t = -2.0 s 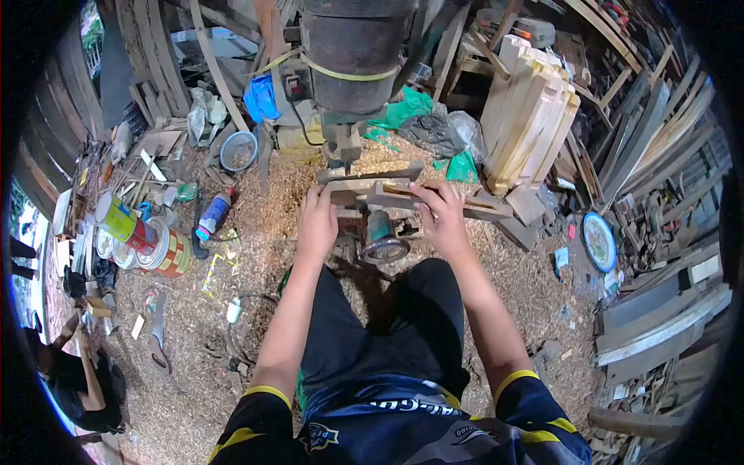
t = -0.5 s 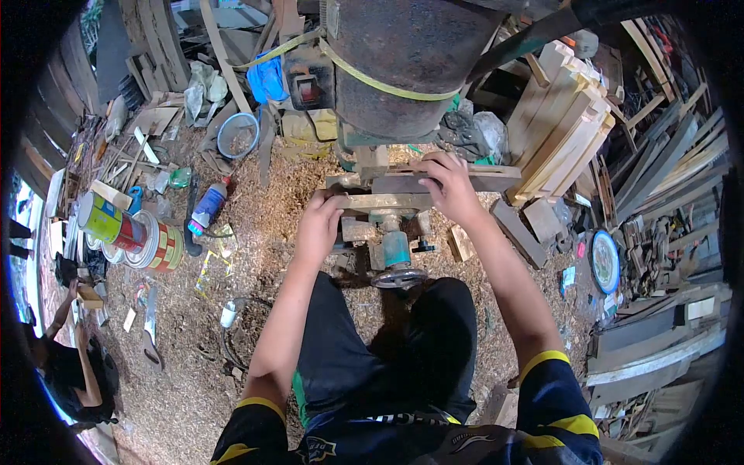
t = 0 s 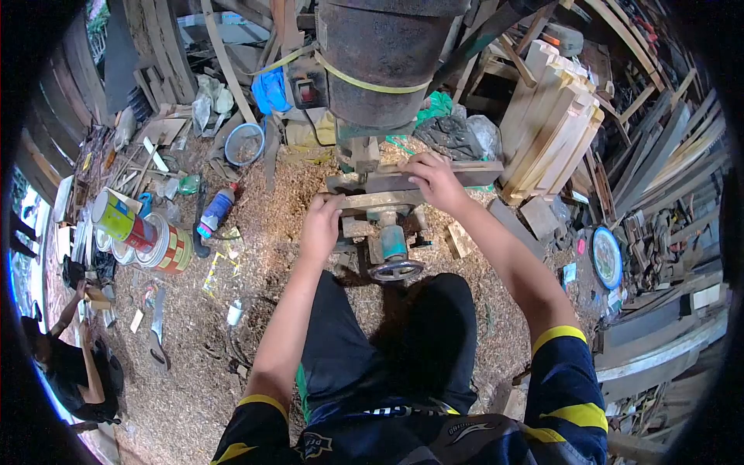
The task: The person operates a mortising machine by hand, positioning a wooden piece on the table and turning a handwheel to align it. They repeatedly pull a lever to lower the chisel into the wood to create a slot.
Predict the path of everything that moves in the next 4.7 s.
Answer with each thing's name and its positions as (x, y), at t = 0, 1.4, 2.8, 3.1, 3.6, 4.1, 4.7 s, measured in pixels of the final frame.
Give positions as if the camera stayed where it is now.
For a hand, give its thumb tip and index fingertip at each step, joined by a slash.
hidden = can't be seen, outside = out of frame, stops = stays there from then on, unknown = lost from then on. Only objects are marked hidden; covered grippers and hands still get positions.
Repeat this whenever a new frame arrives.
left hand: (337, 211)/(342, 197) (337, 208)/(340, 197) (341, 209)/(340, 197) (342, 216)/(341, 205) (413, 261)/(411, 241) (355, 245)/(356, 238) (357, 213)/(353, 197)
right hand: (414, 179)/(401, 166) (394, 197)/(397, 164) (454, 175)/(464, 148) (446, 190)/(458, 165) (419, 276)/(425, 254) (403, 290)/(422, 250) (408, 196)/(407, 184)

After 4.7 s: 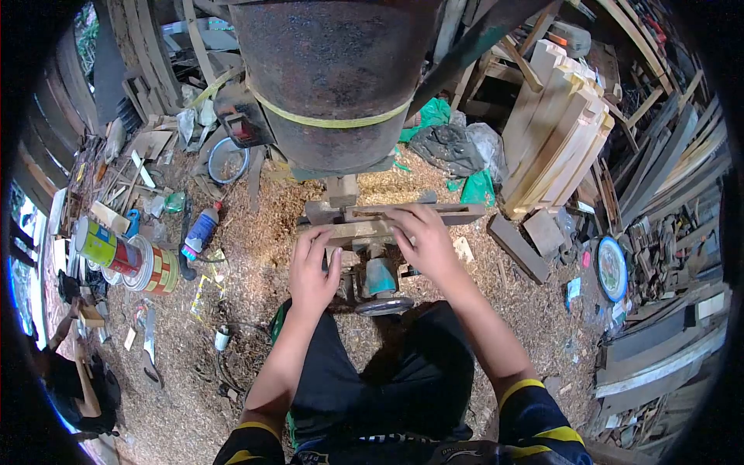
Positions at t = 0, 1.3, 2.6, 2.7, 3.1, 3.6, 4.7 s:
dark slotted wooden plank: (416, 214) (395, 213) (382, 214) (380, 214) (392, 215) (410, 215) (410, 215)
round metal handwheel: (384, 306) (384, 306) (384, 306) (384, 306) (384, 306) (384, 312) (385, 330)
left hand: (337, 251)/(331, 233) (338, 246)/(335, 222) (333, 250)/(333, 221) (334, 251)/(332, 222) (335, 254)/(333, 229) (362, 322)/(356, 299) (358, 335)/(348, 311)
right hand: (395, 230)/(394, 216) (438, 218)/(426, 203) (438, 216)/(425, 202) (438, 217)/(426, 203) (417, 286)/(413, 270) (421, 302)/(429, 285) (478, 325)/(425, 304)

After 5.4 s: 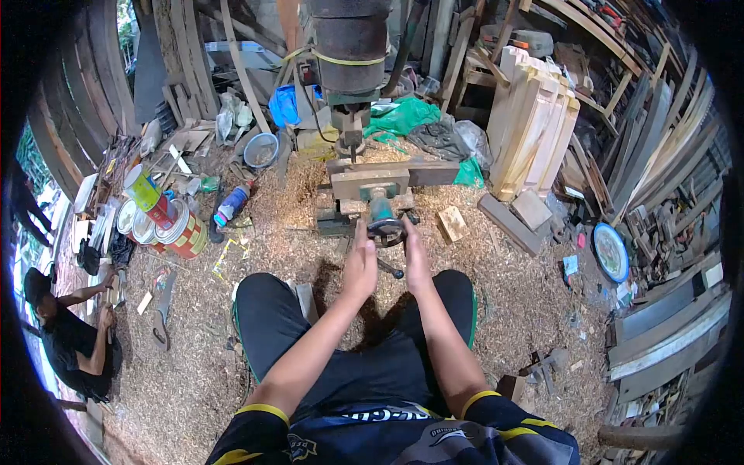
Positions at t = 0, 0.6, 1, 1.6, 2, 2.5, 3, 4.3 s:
left hand: (371, 240)/(359, 222) (365, 256)/(366, 251) (378, 232)/(374, 228) (380, 215)/(378, 222) (393, 212)/(385, 217) (382, 214)/(378, 220) (363, 212)/(370, 220) (334, 172)/(325, 176)
right hand: (419, 237)/(402, 220) (400, 212)/(399, 206) (407, 226)/(398, 231) (413, 223)/(395, 226) (419, 233)/(398, 235) (415, 231)/(397, 226) (408, 217)/(395, 228) (406, 215)/(395, 220)

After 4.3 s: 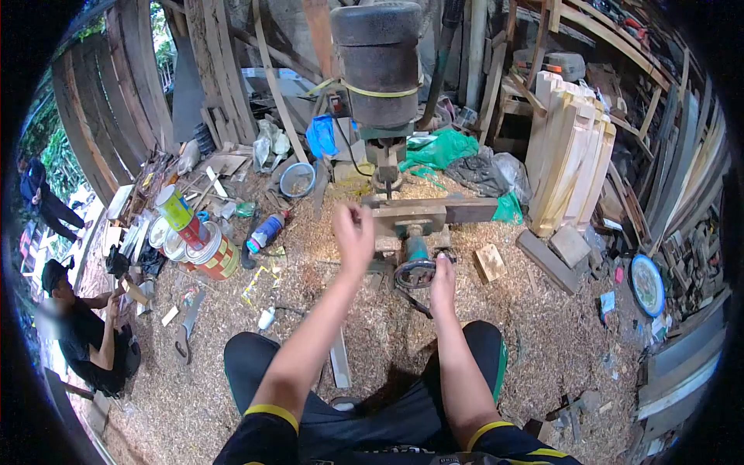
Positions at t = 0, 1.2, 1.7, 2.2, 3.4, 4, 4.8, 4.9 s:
long green lever with black grip: (443, 56) (443, 56) (443, 56) hidden (458, 45) (434, 68) stops
left hand: (367, 209)/(358, 213) (408, 244)/(407, 248) (408, 253)/(406, 258) unknown
right hand: (441, 255)/(430, 260) (444, 253)/(435, 257) (485, 83)/(476, 92) unknown

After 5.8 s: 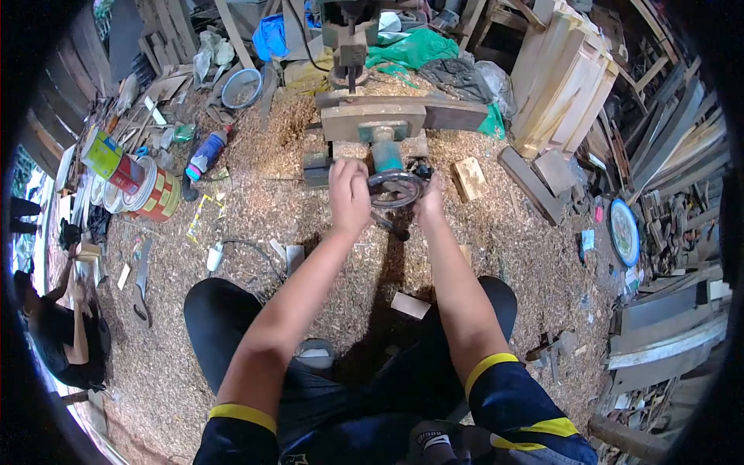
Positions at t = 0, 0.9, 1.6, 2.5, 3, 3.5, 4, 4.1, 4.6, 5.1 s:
left hand: (358, 168)/(360, 173) (396, 163)/(386, 173) (399, 162)/(391, 169) (358, 171)/(368, 181) (359, 170)/(368, 181) (359, 171)/(368, 180) (374, 128)/(379, 149) (394, 133)/(392, 151) (396, 137)/(390, 158) unknown
right hand: (435, 171)/(414, 172) (429, 178)/(407, 175) (426, 174)/(413, 176) (388, 173)/(404, 185) (388, 173)/(404, 186) (389, 173)/(403, 186) (434, 153)/(428, 163) (450, 148)/(438, 159) outside unknown

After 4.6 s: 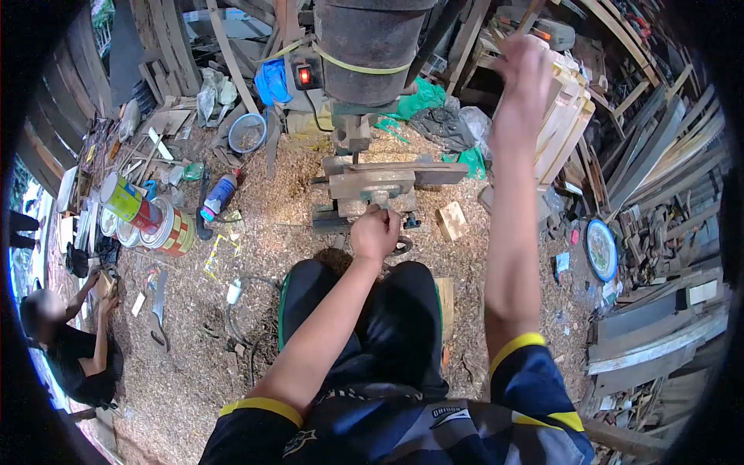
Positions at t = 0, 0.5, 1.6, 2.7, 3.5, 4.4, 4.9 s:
long green lever with black grip: (438, 35) hidden (449, 140) (435, 32) stops

